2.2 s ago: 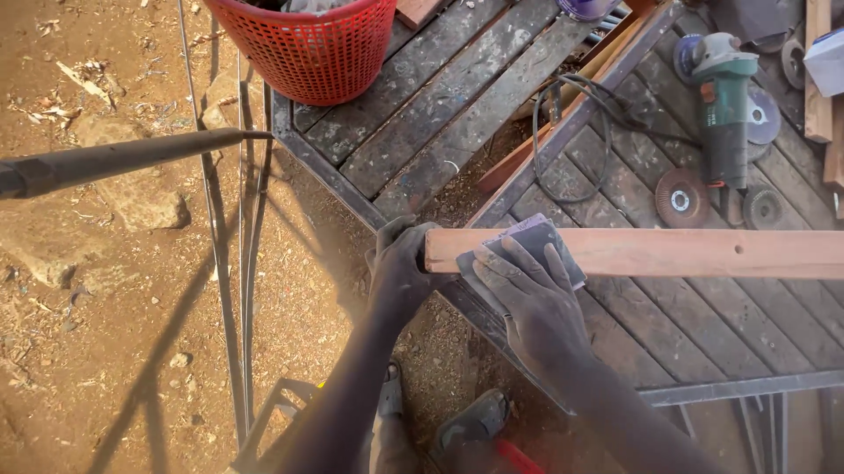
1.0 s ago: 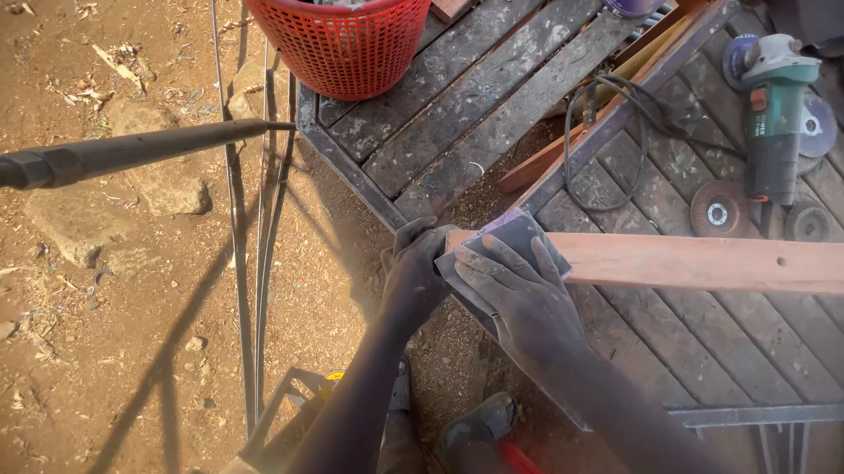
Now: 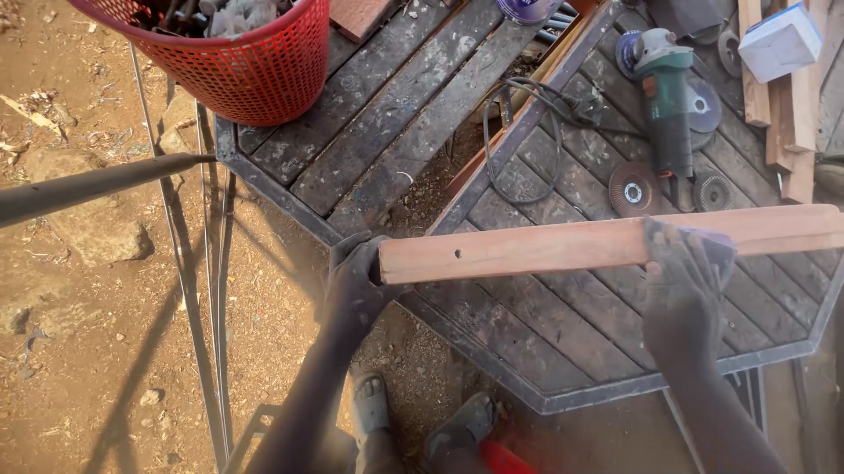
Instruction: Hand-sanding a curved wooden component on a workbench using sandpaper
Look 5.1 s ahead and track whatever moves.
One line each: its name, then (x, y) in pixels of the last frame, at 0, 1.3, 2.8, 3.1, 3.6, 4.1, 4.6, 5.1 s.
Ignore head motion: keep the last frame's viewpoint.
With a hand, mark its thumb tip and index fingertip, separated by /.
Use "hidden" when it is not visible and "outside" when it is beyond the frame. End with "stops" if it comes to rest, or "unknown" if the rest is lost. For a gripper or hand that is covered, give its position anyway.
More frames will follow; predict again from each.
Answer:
long curved wooden piece with drilled holes: (758, 230) (747, 232) (706, 218) (644, 235) (644, 226) (634, 222) (615, 216) (614, 218)
folded gray sandpaper: (691, 253) (666, 245) (600, 216) (535, 195) (554, 192) (498, 195) (424, 203) (447, 195)
left hand: (411, 287)/(389, 238) (408, 286)/(382, 237) (456, 293)/(464, 237) (439, 291)/(435, 241) (425, 300)/(405, 262) (442, 303)/(413, 276) (441, 305)/(409, 289) (458, 282)/(424, 273)
right hand: (633, 265)/(636, 233) (630, 266)/(633, 234) (597, 255)/(560, 244) (552, 238)/(502, 221) (562, 222)/(512, 221) (511, 233)/(464, 233) (430, 244)/(388, 243) (445, 229)/(406, 220)

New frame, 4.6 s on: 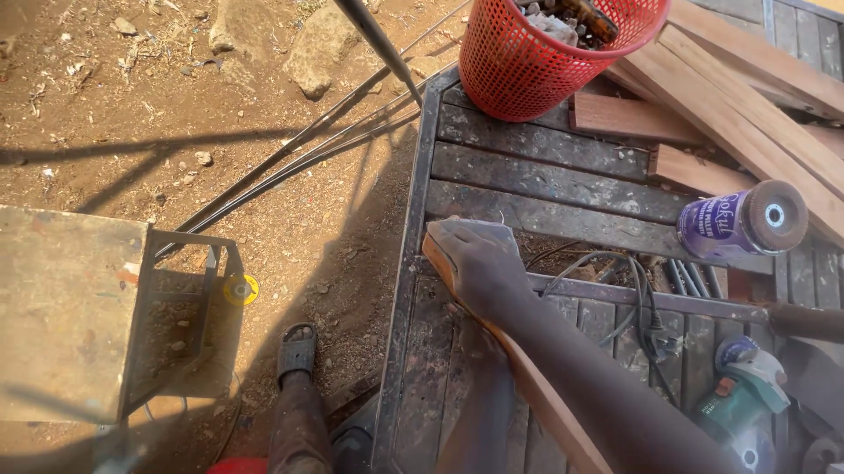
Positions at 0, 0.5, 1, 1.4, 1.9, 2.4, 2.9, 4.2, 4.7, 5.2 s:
long curved wooden piece with drilled holes: (578, 448) (575, 444) outside outside outside outside outside outside outside outside
folded gray sandpaper: (480, 242) (497, 260) (599, 451) outside outside outside outside outside outside outside
left hand: (396, 339)/(393, 304) (426, 338)/(415, 307) (442, 301)/(437, 308) (531, 295)/(501, 299) (524, 293)/(490, 293) (521, 296)/(489, 295) (525, 294)/(492, 294) (504, 284)/(476, 285) (509, 291)/(480, 285) (513, 292)/(484, 289)
right hand: (451, 268)/(431, 236) (469, 277)/(456, 242) (533, 408)/(557, 375) outside (577, 459)/(600, 442) outside outside outside outside outside

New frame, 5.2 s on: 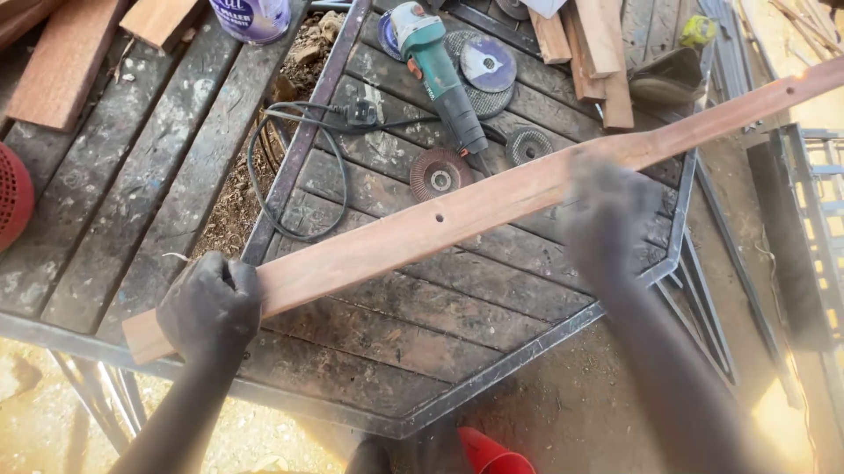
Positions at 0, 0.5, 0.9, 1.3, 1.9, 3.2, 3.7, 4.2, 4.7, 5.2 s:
long curved wooden piece with drilled holes: (521, 191) (516, 193) (506, 188) (557, 181) (514, 197) (524, 197) (488, 215) (543, 196) (568, 181) (516, 196)
folded gray sandpaper: (613, 198) (638, 178) (568, 204) (532, 199) (600, 182) (615, 192) (556, 209) (491, 214) (519, 188) (642, 175)
left hand: (237, 264)/(230, 290) (230, 267)/(230, 293) (219, 272)/(222, 293) (412, 278)/(381, 228) (426, 270)/(385, 230) (426, 268)/(386, 235) (418, 262)/(385, 233) (424, 266)/(383, 235) (404, 250)/(389, 243) (411, 272)/(362, 238)
right hand: (562, 187)/(560, 157) (592, 188)/(593, 175) (511, 233)/(507, 210) (486, 237)/(480, 206) (541, 199)/(544, 170) (566, 217)/(560, 194) (514, 219)/(516, 193) (448, 248)/(449, 216) (484, 222)/(477, 192) (611, 192)/(607, 171)

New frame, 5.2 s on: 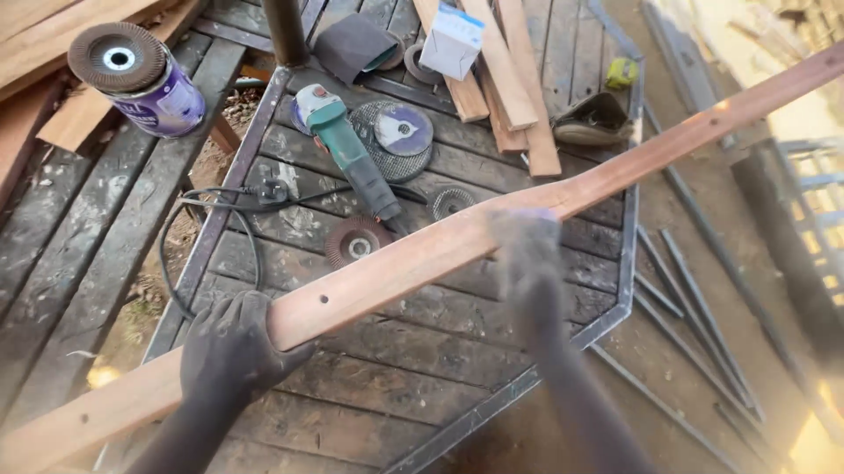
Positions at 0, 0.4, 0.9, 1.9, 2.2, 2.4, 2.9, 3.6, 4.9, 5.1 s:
long curved wooden piece with drilled holes: (422, 257) (448, 249) (458, 241) (430, 252) (430, 256) (429, 252) (429, 259) (439, 258) (419, 260) (427, 253)
folded gray sandpaper: (525, 232) (555, 268) (472, 281) (491, 252) (487, 254) (444, 289) (483, 277) (499, 258) (493, 267) (508, 238)
left hand: (309, 350)/(258, 318) (417, 280)/(383, 266) (426, 231)/(401, 253) (430, 295)/(401, 247) (429, 293)/(400, 250) (431, 294)/(401, 252) (421, 299)/(398, 257) (423, 302)/(396, 257) (419, 293)/(396, 252) (413, 305)/(391, 251)
right hand: (496, 252)/(491, 230) (597, 257)/(603, 247) (498, 248)/(535, 249) (483, 249)/(483, 220) (472, 258)/(497, 224) (440, 286)/(452, 258) (470, 300)/(467, 254) (489, 270)/(492, 232) (479, 278)/(478, 254) (466, 245)/(467, 219)

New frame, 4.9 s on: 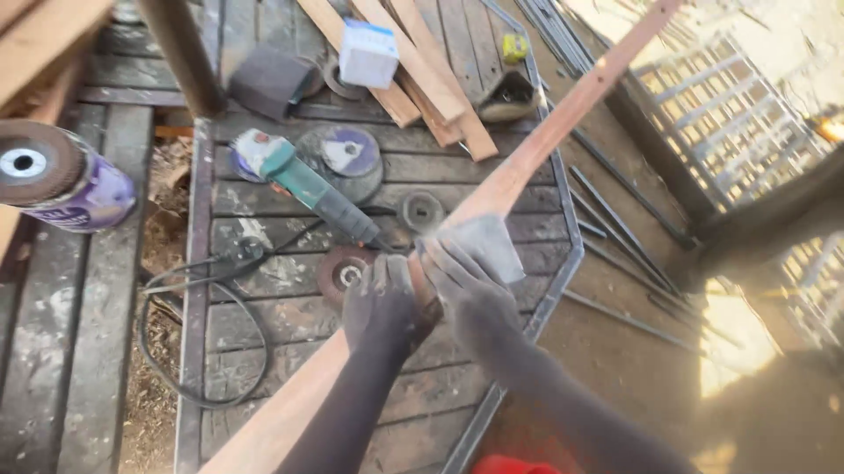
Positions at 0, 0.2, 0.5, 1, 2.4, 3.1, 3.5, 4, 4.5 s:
long curved wooden piece with drilled holes: (422, 270) (425, 261) (414, 279) (421, 269) (329, 372) (437, 246) (461, 235) (477, 212) (485, 209)
folded gray sandpaper: (477, 253) (488, 225) (467, 243) (400, 351) (295, 438) (358, 365) (507, 192) (542, 163) (531, 169)
left hand: (433, 299)/(398, 270) (429, 310)/(391, 270) (373, 379)/(335, 333) outside outside outside (481, 262)/(437, 239) (499, 239)/(459, 217) (497, 235)/(464, 214)
right hand: (469, 266)/(461, 246) (454, 243)/(447, 220) (431, 283)/(427, 249) (360, 373)/(357, 344) (248, 467)/(226, 433) (317, 424)/(292, 393) (490, 209)/(479, 198) (520, 192)/(514, 175) (524, 190)/(517, 175)

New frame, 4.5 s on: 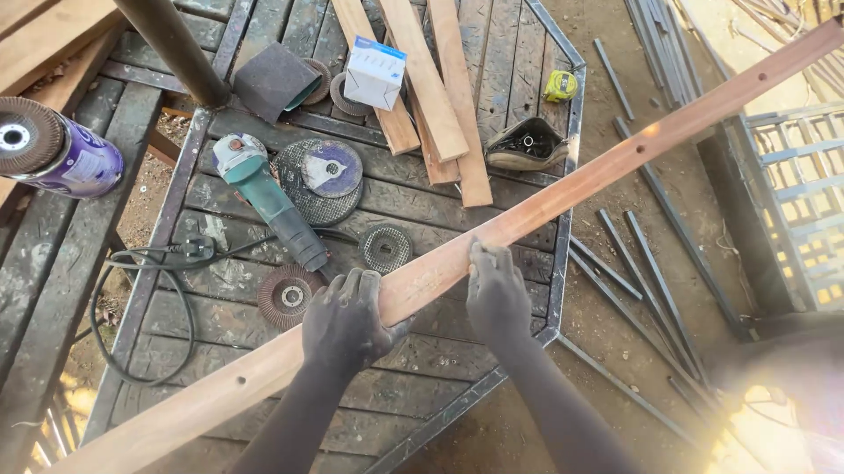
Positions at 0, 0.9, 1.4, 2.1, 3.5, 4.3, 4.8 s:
folded gray sandpaper: (488, 253) (484, 233) (474, 257) (469, 294) (470, 307) (509, 246) (503, 276)
right hand: (472, 274)/(473, 254) (477, 261)/(471, 233) (470, 276)/(460, 251) (445, 309)/(443, 274) (440, 326)/(440, 285) (496, 266)/(489, 240) (473, 278)/(469, 256)

